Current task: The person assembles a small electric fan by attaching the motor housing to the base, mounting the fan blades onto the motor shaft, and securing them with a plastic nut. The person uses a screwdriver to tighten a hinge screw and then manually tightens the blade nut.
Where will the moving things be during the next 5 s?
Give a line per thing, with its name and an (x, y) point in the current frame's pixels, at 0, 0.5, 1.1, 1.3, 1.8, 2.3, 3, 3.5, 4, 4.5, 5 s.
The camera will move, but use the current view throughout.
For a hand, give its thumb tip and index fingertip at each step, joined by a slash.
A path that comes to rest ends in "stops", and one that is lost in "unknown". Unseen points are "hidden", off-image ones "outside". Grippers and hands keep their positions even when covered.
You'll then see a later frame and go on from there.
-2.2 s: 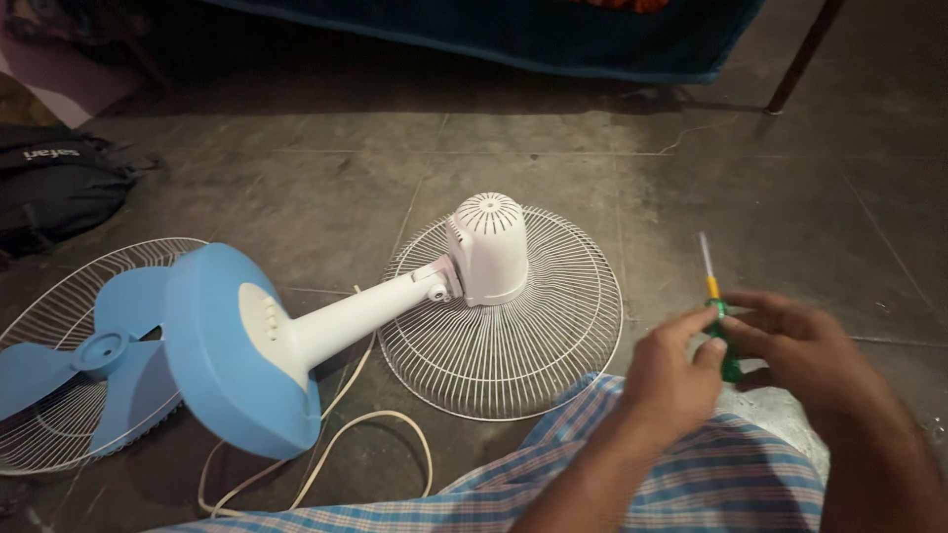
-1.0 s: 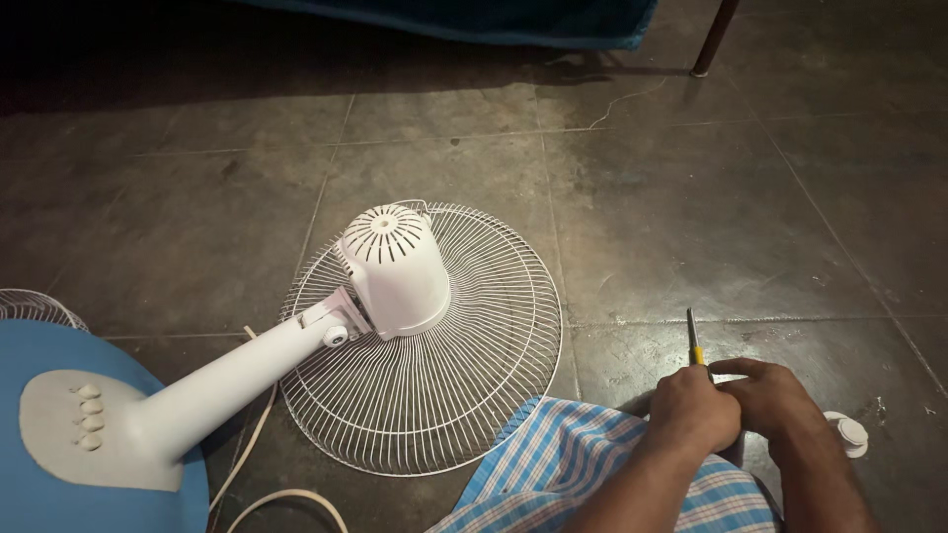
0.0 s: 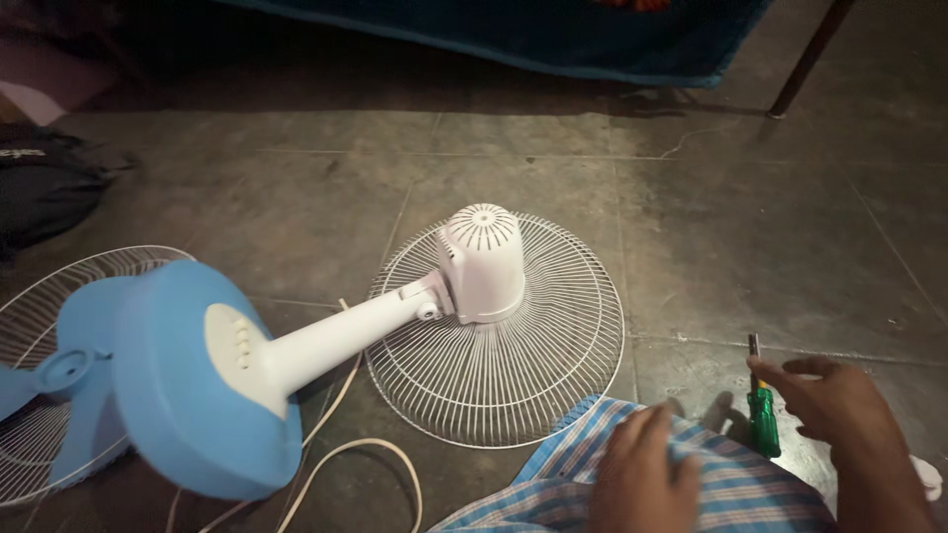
white table fan body with blue base and rear grille: (412, 303) (412, 303) (432, 304) (438, 304) (427, 312) (430, 314) (450, 281) (480, 229) (501, 228) (448, 213) (450, 216)
left hand: (691, 464)/(660, 410) (272, 395)/(218, 339) (238, 384)/(156, 353) (235, 388)/(162, 353) (225, 396)/(175, 363) (228, 378)/(172, 353) (223, 385)/(192, 375) (288, 325)/(277, 317) (368, 327)/(363, 327) (354, 332)/(309, 308) (411, 290)/(312, 250)
right hand: (753, 365)/(787, 377) (673, 355)/(708, 338) (522, 311)/(573, 252) (489, 323)/(531, 243) (458, 312)/(496, 253) (463, 318)/(499, 252) (490, 281)/(507, 183) (516, 199)/(477, 53) (452, 225)/(397, 97) (326, 171)/(276, 74) (349, 226)/(288, 97)

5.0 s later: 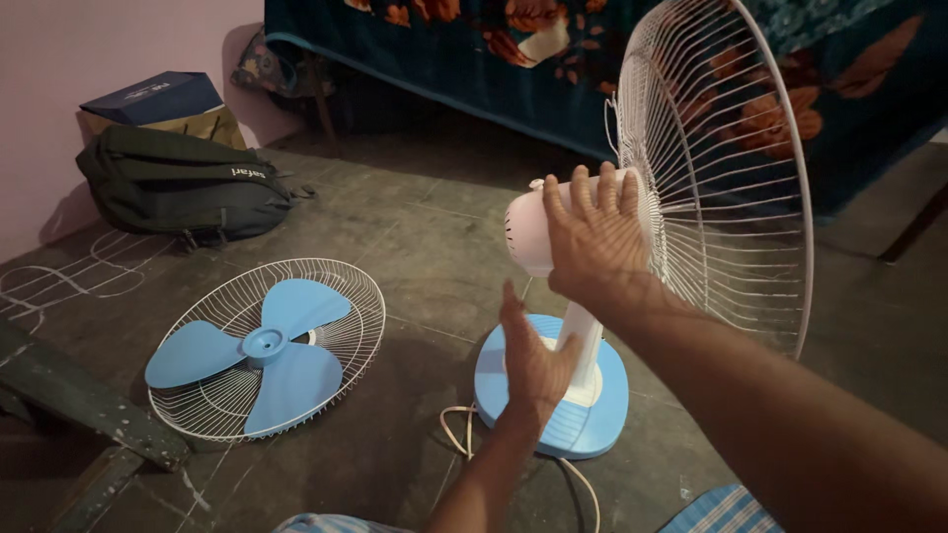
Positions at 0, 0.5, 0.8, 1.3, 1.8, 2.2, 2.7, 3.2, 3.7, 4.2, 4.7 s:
white table fan body with blue base and rear grille: (595, 281) (595, 281) (587, 284) (592, 271) (586, 267) (579, 263) (575, 261) (570, 245) stops
left hand: (578, 335)/(508, 285) (620, 302)/(603, 277) (597, 305)/(549, 279) (596, 282)/(586, 273) (540, 311)/(534, 303) (526, 306)/(518, 297) (514, 279)/(507, 270) (510, 262)/(505, 251) (495, 286)/(493, 273) (397, 362)/(392, 348) (340, 394)/(304, 382)
right hand: (561, 273)/(551, 175) (544, 339)/(542, 273) (597, 491)/(526, 431) (891, 427)/(845, 385) (771, 408)/(763, 386) (719, 405)/(722, 385) (660, 421)/(674, 406) (657, 425)/(672, 403) (649, 410)/(676, 388) (636, 412)/(660, 392) (612, 448)/(628, 416)

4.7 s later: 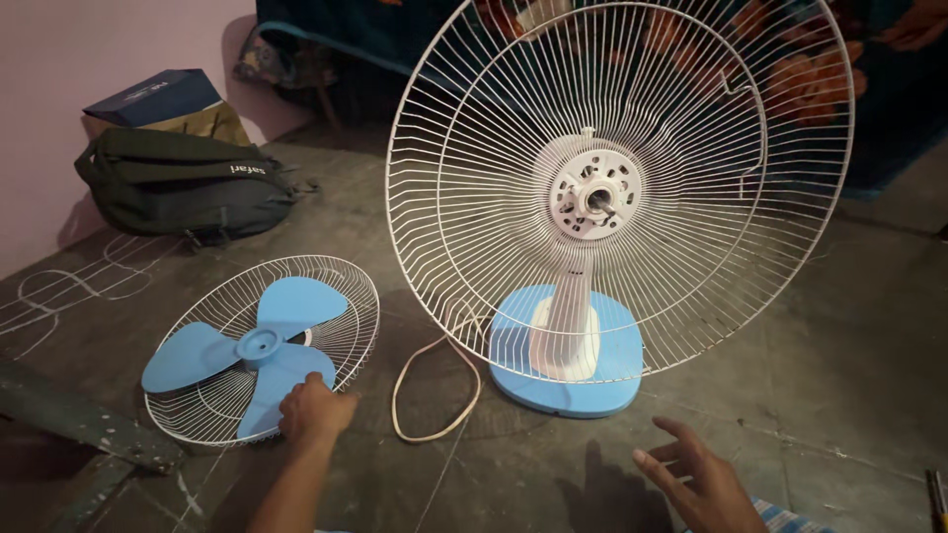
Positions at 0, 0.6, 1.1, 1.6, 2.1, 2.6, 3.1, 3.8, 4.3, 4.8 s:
blue three-blade fan propeller: (258, 346) (258, 346) (274, 336) (253, 337) (225, 296) (240, 321) (258, 418) (552, 468) (645, 477) (663, 361)
left hand: (355, 398)/(319, 385) (337, 390)/(251, 391) (343, 393)/(266, 390) (268, 369)/(258, 396) (253, 344)/(255, 363) (277, 414)/(268, 424) (339, 491)/(333, 491) (494, 511)/(479, 487) (562, 531)/(550, 495) (495, 373)/(429, 341)
right hand: (640, 457)/(657, 421) (641, 457)/(658, 432) (637, 455)/(652, 426) (635, 455)/(648, 428) (629, 455)/(642, 428) (628, 453)/(641, 431) (650, 457)/(643, 441) (753, 454)/(711, 414) (647, 486)/(652, 477) (663, 370)/(666, 375)

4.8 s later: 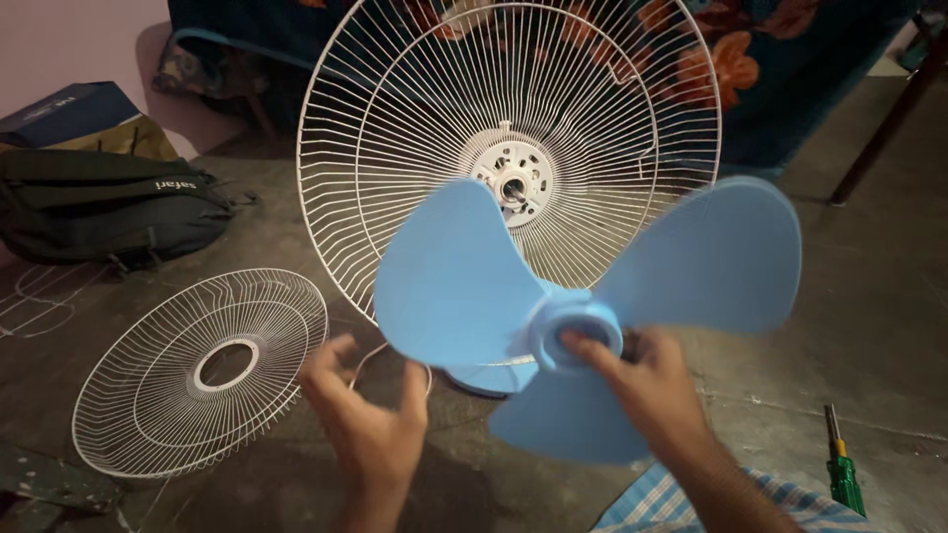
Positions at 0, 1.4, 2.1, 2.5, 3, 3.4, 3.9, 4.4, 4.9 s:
white table fan body with blue base and rear grille: (508, 230) (494, 221) (497, 218) (500, 217) (494, 216) stops
blue three-blade fan propeller: (576, 335) (484, 175) (494, 200) (507, 196) (489, 198) (488, 195) (480, 193) stops
left hand: (415, 364)/(343, 339) (401, 288)/(407, 281) (402, 290)/(407, 284) (406, 293)/(405, 282) (406, 294)/(411, 284) stops
right hand: (573, 344)/(581, 348) (475, 176)/(514, 152) (486, 205)/(522, 180) (499, 199)/(524, 192) (483, 204)/(518, 191) (483, 199)/(525, 199) (473, 198)/(513, 193) (476, 199)/(510, 200) (471, 196)/(501, 198)

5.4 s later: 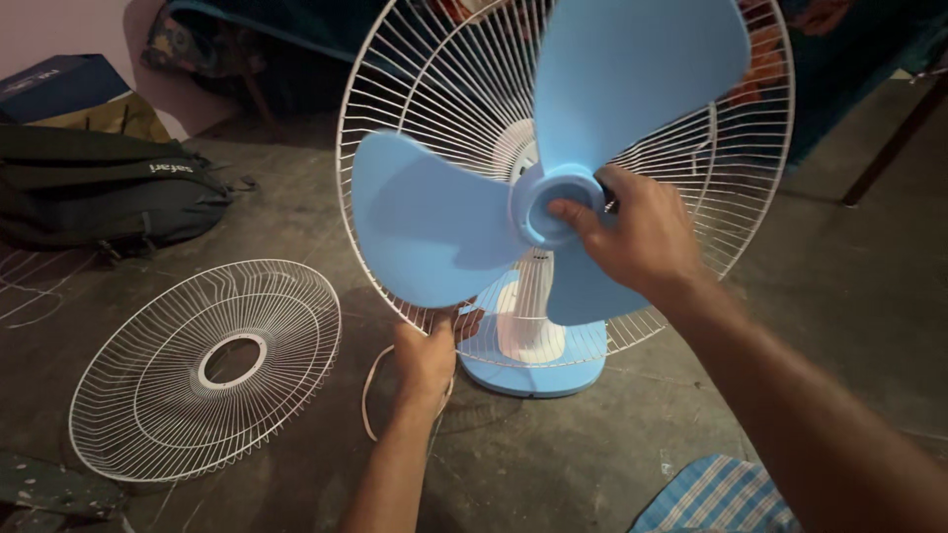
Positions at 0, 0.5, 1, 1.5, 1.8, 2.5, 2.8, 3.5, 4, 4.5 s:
white table fan body with blue base and rear grille: (541, 216) (541, 220) (549, 224) (547, 224) (556, 230) (562, 240) (558, 238) (553, 220) stops
blue three-blade fan propeller: (558, 206) (568, 193) (572, 191) (584, 242) (603, 394) (612, 433) (615, 428) (610, 229) (572, 210) (556, 209)
left hand: (447, 312)/(441, 288) (451, 300)/(448, 288) (450, 313)/(444, 291) (451, 303)/(442, 285) (483, 330)/(477, 307) (502, 395)/(499, 372) (506, 378)/(503, 358) (453, 315)/(452, 315) (456, 311)/(455, 328) (456, 310)/(454, 315)
right hand: (556, 211)/(585, 202) (565, 198)/(590, 188) (567, 198)/(592, 176) (587, 253)/(597, 242) (612, 404)/(606, 398) (626, 437)/(627, 427) (629, 425)/(636, 424) (607, 236)/(633, 224) (569, 213)/(586, 205) (557, 208)/(553, 208)

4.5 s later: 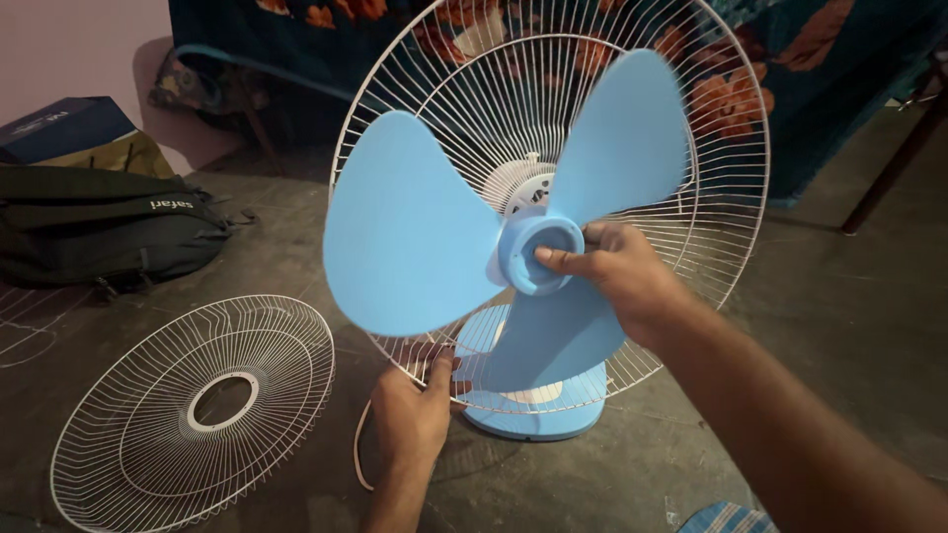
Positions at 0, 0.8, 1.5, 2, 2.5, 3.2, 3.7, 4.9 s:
white table fan body with blue base and rear grille: (536, 258) (533, 256) (536, 258) (546, 257) (548, 241) (538, 241) stops
blue three-blade fan propeller: (542, 253) (550, 228) (585, 232) (599, 230) (590, 253) (573, 225) (580, 230) (575, 238)
left hand: (447, 354)/(445, 358) (450, 353)/(449, 356) (446, 353)/(448, 354) (441, 352)/(378, 340) (516, 239)/(512, 221) (462, 220)/(457, 206) (474, 209)/(473, 195) (515, 222)/(526, 215)
right hand: (541, 253)/(540, 251) (545, 235)/(553, 222) (580, 237)/(584, 245) (593, 236)/(581, 239) (586, 266)/(592, 241) (579, 228)/(591, 213) (583, 229)/(596, 214) (575, 241)/(593, 233)

